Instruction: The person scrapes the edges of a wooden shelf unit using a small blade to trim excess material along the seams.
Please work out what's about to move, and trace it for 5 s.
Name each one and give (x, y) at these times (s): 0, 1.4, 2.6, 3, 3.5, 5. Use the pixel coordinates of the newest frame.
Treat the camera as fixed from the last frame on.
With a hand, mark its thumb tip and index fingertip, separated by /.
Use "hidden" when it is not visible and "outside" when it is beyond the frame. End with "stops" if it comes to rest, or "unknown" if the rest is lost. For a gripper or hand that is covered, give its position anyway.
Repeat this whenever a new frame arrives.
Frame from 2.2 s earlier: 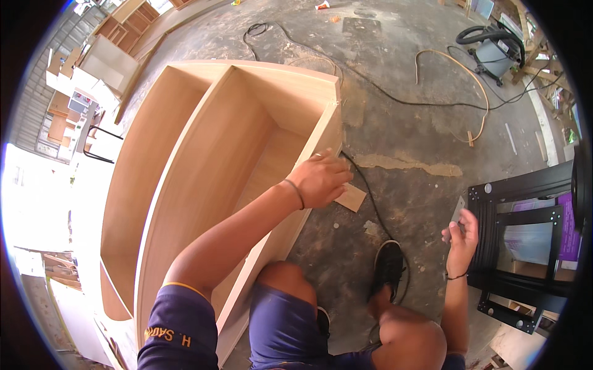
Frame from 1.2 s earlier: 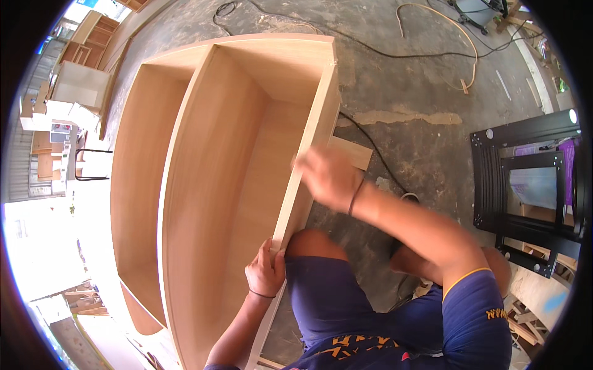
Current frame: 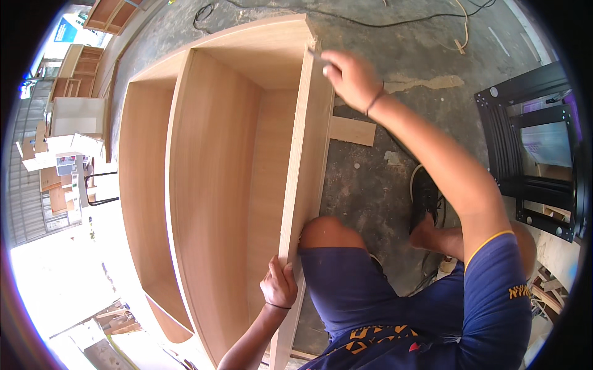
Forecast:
small metal scraper blade: (318, 56) (287, 225) (287, 170) (290, 212) (292, 176) (292, 203)
right hand: (323, 74)/(317, 63) (293, 215)/(289, 210) (308, 156)/(290, 144) (303, 192)/(289, 190) (308, 157)/(289, 154) (312, 180)/(293, 177)

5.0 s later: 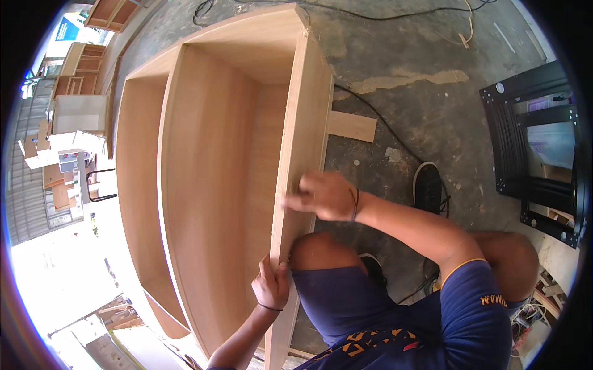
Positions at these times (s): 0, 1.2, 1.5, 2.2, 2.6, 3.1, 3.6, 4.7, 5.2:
small metal scraper blade: (286, 200) (309, 161) (331, 111) (266, 183) (274, 252) (280, 222) (275, 208) (279, 259) (282, 265)
left hand: (283, 264)/(270, 254) (288, 263)/(276, 252) (285, 263)/(273, 253) (280, 273)/(268, 265) (276, 281)/(265, 274) (277, 280)/(266, 270) (275, 312)/(264, 304) stops
right hand: (309, 176)/(287, 173) (325, 169)/(313, 161) (351, 113)/(338, 102) (291, 179)/(273, 172) (292, 239)/(272, 238) (294, 216)/(275, 213) (292, 213)/(274, 206) (298, 243)/(275, 246) (301, 239)/(278, 244)

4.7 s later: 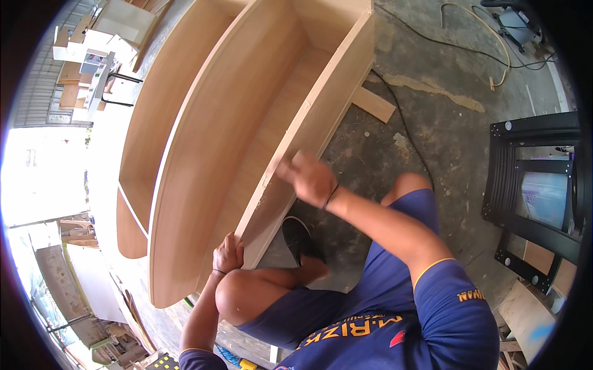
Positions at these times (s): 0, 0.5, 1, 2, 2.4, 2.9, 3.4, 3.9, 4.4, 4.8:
small metal scraper blade: (277, 167) (278, 175) (265, 194) (303, 126) (274, 171) (287, 133) (304, 92) (290, 120) (288, 152) (261, 197)
right hand: (300, 160)/(280, 151) (303, 158)/(284, 149) (286, 177)/(272, 173) (318, 133)/(300, 118) (300, 162)/(281, 153) (310, 145)/(288, 134) (325, 112)/(303, 97) (309, 136)/(296, 127) (297, 160)/(284, 148) (284, 188)/(270, 182)

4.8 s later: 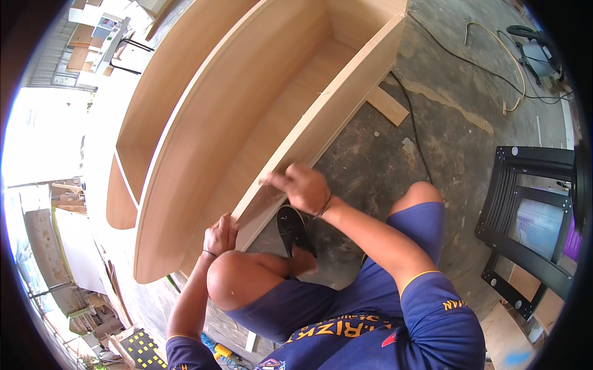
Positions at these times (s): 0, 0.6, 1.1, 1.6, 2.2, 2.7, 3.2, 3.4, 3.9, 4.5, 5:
small metal scraper blade: (266, 180) (287, 151) (261, 179) (241, 207) (227, 223) (264, 169) (334, 88) (248, 183) (278, 146) (245, 193) (273, 162)
right hand: (290, 175)/(277, 166) (300, 157)/(284, 145) (280, 180)/(264, 170) (266, 202)/(246, 192) (250, 215)/(235, 207) (275, 177)/(263, 166) (340, 109)/(330, 91) (263, 193)/(248, 183) (289, 162)/(274, 148) (264, 202)/(245, 193) (285, 176)/(267, 163)

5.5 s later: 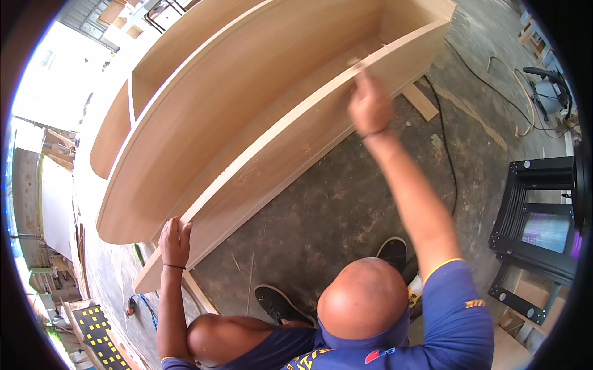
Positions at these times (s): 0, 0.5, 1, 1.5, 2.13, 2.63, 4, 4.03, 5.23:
small metal scraper blade: (356, 64) (385, 47) (354, 60) (376, 53) (309, 113) (244, 166) (376, 85) (382, 82) (179, 222)
left hand: (188, 223)/(180, 219) (186, 224)/(179, 220) (186, 226)/(178, 222) (189, 222)/(181, 219) (188, 226)/(180, 223) (188, 226)/(180, 223) (330, 98)/(316, 94) (331, 99)/(317, 96) (171, 259)/(164, 252)
right hand: (357, 87)/(351, 67) (375, 76)/(372, 52) (357, 86)/(345, 60) (376, 79)/(369, 54) (321, 121)/(308, 103) (278, 157)/(258, 140) (373, 97)/(375, 85) (377, 92)/(380, 80) (191, 229)/(183, 217)

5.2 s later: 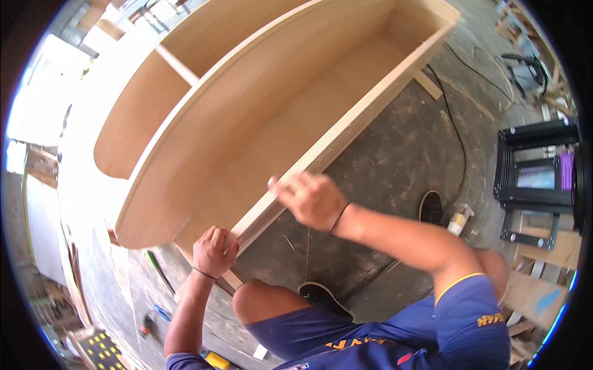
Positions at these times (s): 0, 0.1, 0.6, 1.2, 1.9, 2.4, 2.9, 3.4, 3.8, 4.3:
small metal scraper blade: (273, 184) (273, 183) (286, 165) (306, 149) (251, 205) (253, 202) (281, 171) (321, 131) (383, 84) (383, 89)
right hand: (291, 190)/(279, 178) (296, 185)/(283, 171) (298, 176)/(291, 164) (314, 164)/(306, 145) (276, 198)/(264, 183) (277, 199)/(265, 186) (296, 181)/(284, 165) (326, 151)/(318, 131) (375, 103)/(371, 87) (378, 102)/(377, 87)

